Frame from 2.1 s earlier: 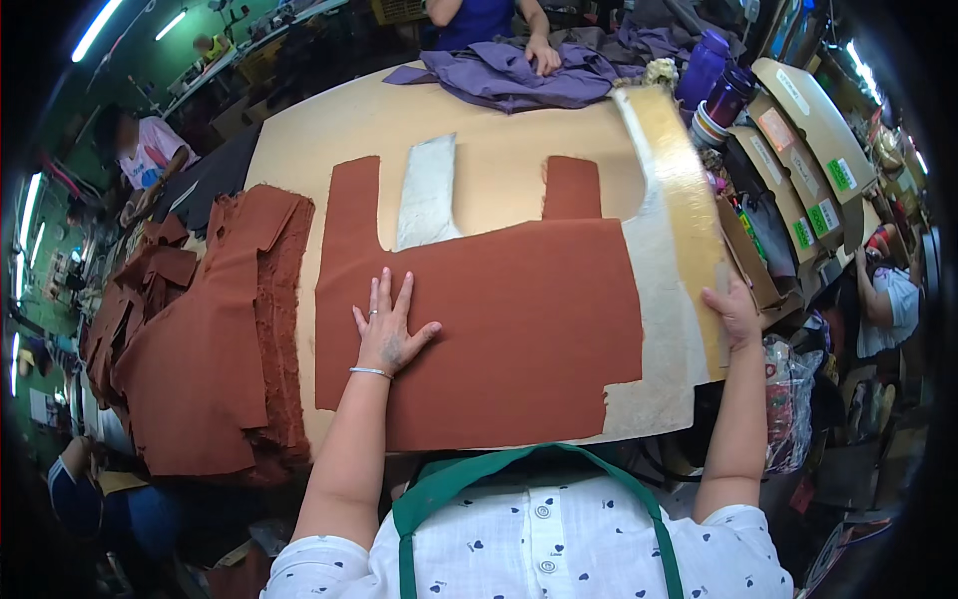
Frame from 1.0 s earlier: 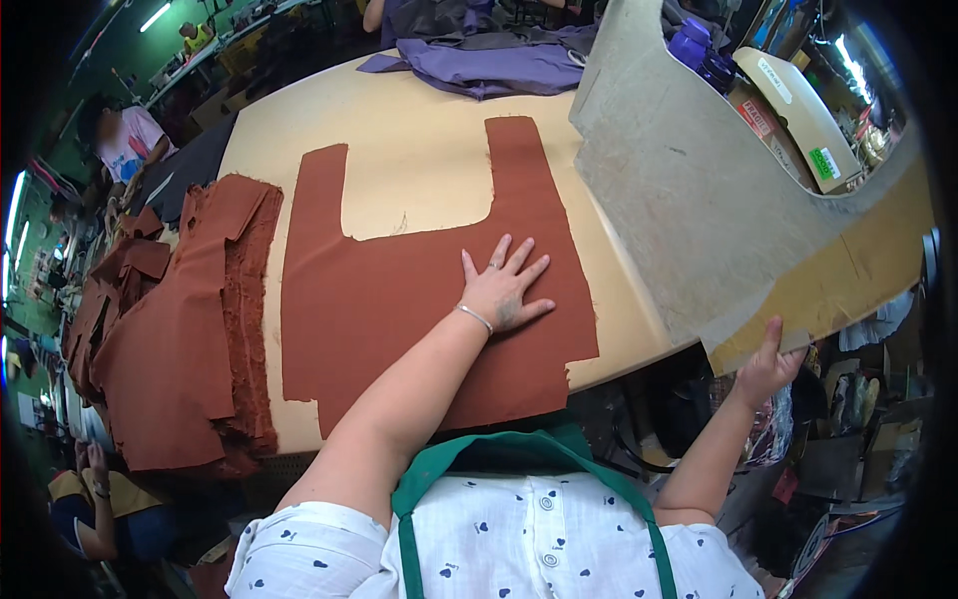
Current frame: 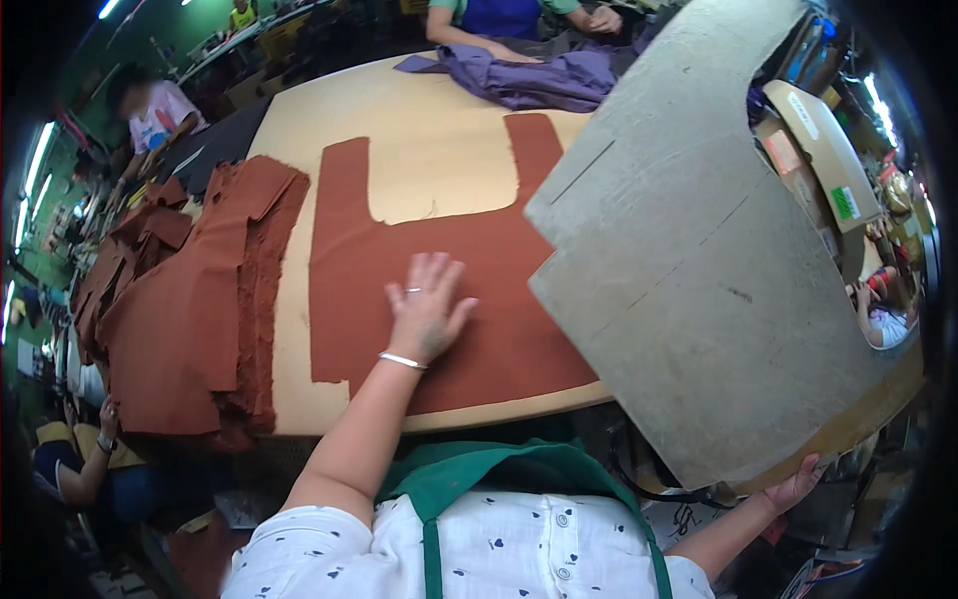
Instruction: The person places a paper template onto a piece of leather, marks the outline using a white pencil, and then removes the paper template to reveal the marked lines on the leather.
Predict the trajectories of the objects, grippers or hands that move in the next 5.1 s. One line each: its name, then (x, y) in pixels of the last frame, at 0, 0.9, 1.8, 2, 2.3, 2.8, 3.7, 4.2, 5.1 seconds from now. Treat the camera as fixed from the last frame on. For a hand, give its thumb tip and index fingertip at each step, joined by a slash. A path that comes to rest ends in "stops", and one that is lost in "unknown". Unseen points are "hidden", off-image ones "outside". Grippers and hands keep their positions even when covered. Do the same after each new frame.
grey U-shaped template with yellow taped edge: (704, 292) (474, 322) (625, 303) (516, 313) (439, 312) (448, 296) (447, 289) (452, 288) (461, 295)
rust-brown U-shaped leather piece: (457, 299) (507, 222) (409, 298) (453, 217) stops
left hand: (470, 301)/(454, 259) (329, 319)/(338, 306) (351, 220)/(330, 196) (298, 215)/(348, 212) (313, 274)/(304, 247) (344, 256)/(314, 239) (337, 286)/(318, 258) (334, 295)/(318, 260) (324, 297)/(312, 262)
right hand: (815, 457)/(827, 432) (663, 314)/(660, 285) (766, 398)/(757, 366) (725, 347)/(719, 319) (606, 278)/(612, 266) (586, 264)/(613, 248) (592, 255)/(618, 242) (595, 253)/(621, 242) (598, 284)/(613, 251)

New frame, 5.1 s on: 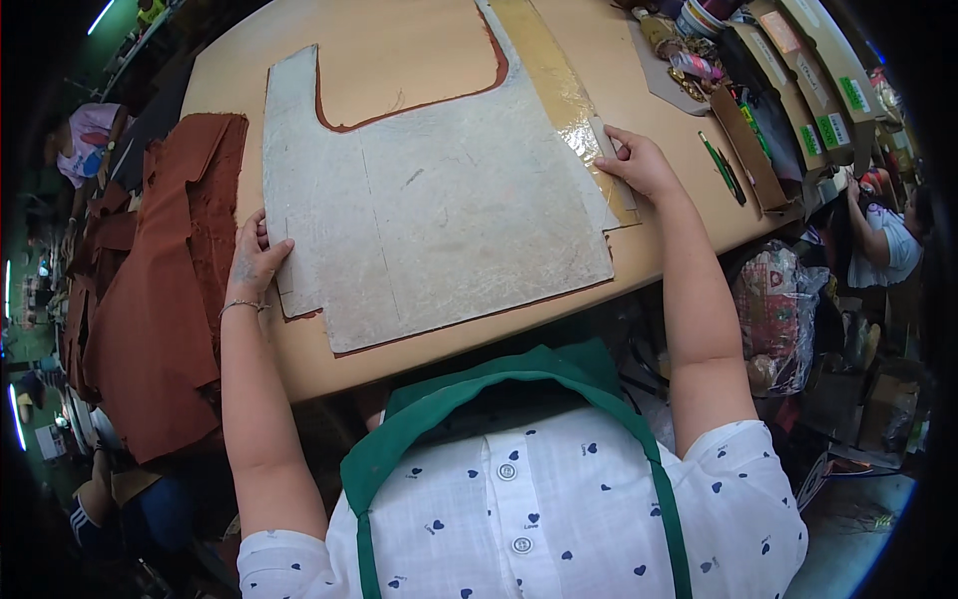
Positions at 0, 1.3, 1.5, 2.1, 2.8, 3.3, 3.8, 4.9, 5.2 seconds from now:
grey U-shaped template with yellow taped edge: (442, 195) (431, 195) (429, 194) (455, 193) (451, 192) (449, 192) (446, 189) (457, 183) (459, 183)
left hand: (289, 239)/(267, 206) (288, 232)/(271, 207) (277, 222)/(268, 207) (317, 236)/(292, 231) (309, 237)/(286, 223) (307, 240)/(285, 213) (309, 240)/(287, 216) (324, 241)/(289, 211) (321, 238)/(285, 207)
right hand: (595, 161)/(605, 125) (600, 134)/(602, 129) (598, 144)/(601, 136) (616, 139)/(628, 134) (610, 150)/(620, 134) (612, 140)/(616, 130) (609, 140)/(615, 130) (625, 138)/(628, 127) (625, 139)/(627, 128)

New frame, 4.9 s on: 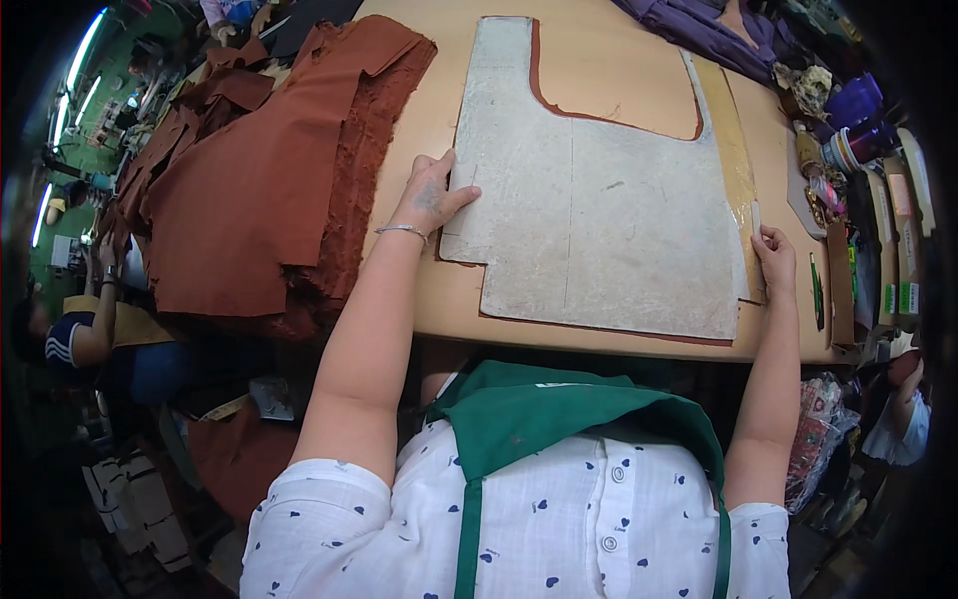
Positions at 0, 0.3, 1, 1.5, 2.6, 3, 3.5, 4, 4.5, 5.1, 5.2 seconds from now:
small white marking pencil: hidden hidden hidden hidden hidden (629, 209) (605, 211) (534, 219) (468, 230) (455, 244) (454, 241)
left hand: (476, 192)/(450, 148) (475, 187)/(450, 143) (478, 189)/(453, 147) (479, 186)/(454, 147) (453, 234)/(443, 200) (450, 239)/(436, 199) (449, 238)/(438, 202) (498, 305)/(489, 265) (506, 302)/(484, 257) stops
right hand: (753, 232)/(757, 223) (753, 232)/(757, 224) (754, 235)/(759, 226) (754, 235)/(758, 226) (787, 245)/(786, 239) (642, 185)/(627, 178) (608, 197)/(597, 180) (527, 212)/(533, 212) (469, 227)/(470, 224) (455, 232)/(462, 224) (454, 227)/(460, 218)

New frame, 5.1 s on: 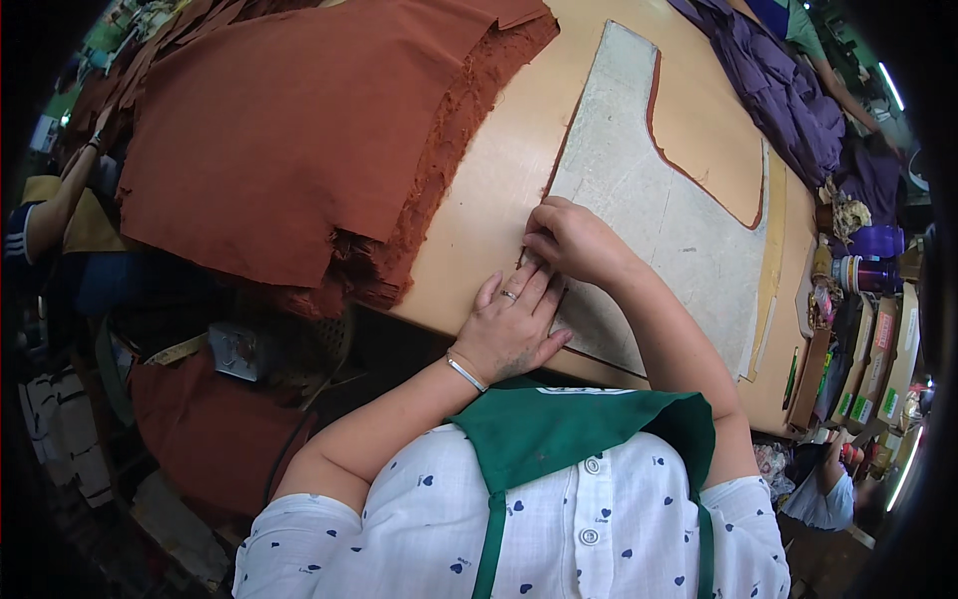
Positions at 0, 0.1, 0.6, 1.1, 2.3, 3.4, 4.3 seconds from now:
small white marking pencil: (525, 250) (526, 246) hidden hidden (546, 277) (663, 384) (737, 395)
left hand: (565, 328)/(560, 278) (565, 328)/(560, 278) (565, 330)/(558, 281) (565, 333)/(558, 283) (540, 237)/(530, 167) (569, 319)/(585, 245) (664, 394)/(685, 372)
right hand: (532, 238)/(538, 231) (531, 232)/(538, 224) (572, 136)/(572, 133) (582, 112)/(583, 110) (556, 277)/(561, 276) (668, 386)/(675, 387) (739, 399)/(739, 399)

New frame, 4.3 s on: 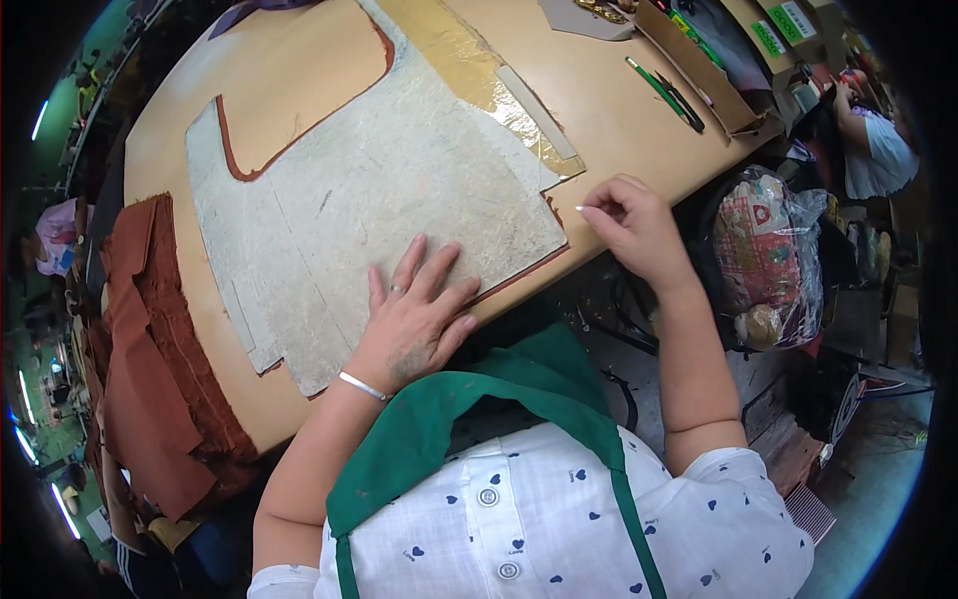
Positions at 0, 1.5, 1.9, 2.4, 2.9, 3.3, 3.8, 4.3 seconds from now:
small white marking pencil: (581, 208) (442, 164) (260, 135) (229, 152) (235, 145) (242, 139) (238, 117) (204, 125)
left hand: (471, 317)/(476, 269) (219, 191)/(208, 181) (203, 157)/(200, 163) (208, 165)/(205, 159) (195, 193)/(196, 183) (204, 185)/(201, 169) (224, 138)/(212, 131) (226, 133)/(208, 132)
right hand: (589, 210)/(592, 207) (444, 159)/(444, 157) (260, 128)/(265, 132) (229, 145)/(232, 143) (233, 145)/(237, 141) (239, 132)/(241, 132) (235, 108)/(237, 113) (202, 121)/(205, 119)

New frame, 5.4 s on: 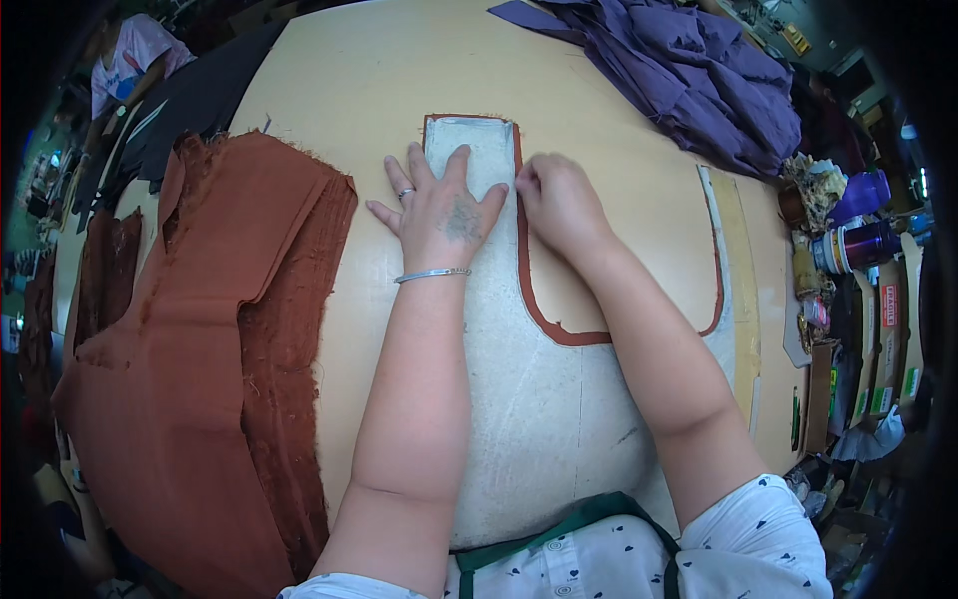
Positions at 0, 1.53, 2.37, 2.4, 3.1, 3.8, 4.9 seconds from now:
small white marking pencil: (516, 183) (590, 328) (696, 324) (697, 322) (745, 289) stops
left hand: (499, 188)/(460, 146) (646, 446)/(650, 394) (637, 447)/(649, 392) (636, 447)/(648, 393) (696, 257)/(692, 225) (691, 224)/(684, 184) (713, 410)/(726, 364)
right hand: (528, 177)/(530, 177) (600, 321)/(599, 317) (701, 320)/(703, 315) (705, 318)/(707, 314) (752, 281)/(748, 284) (742, 283)/(741, 286) (741, 286)/(742, 285)

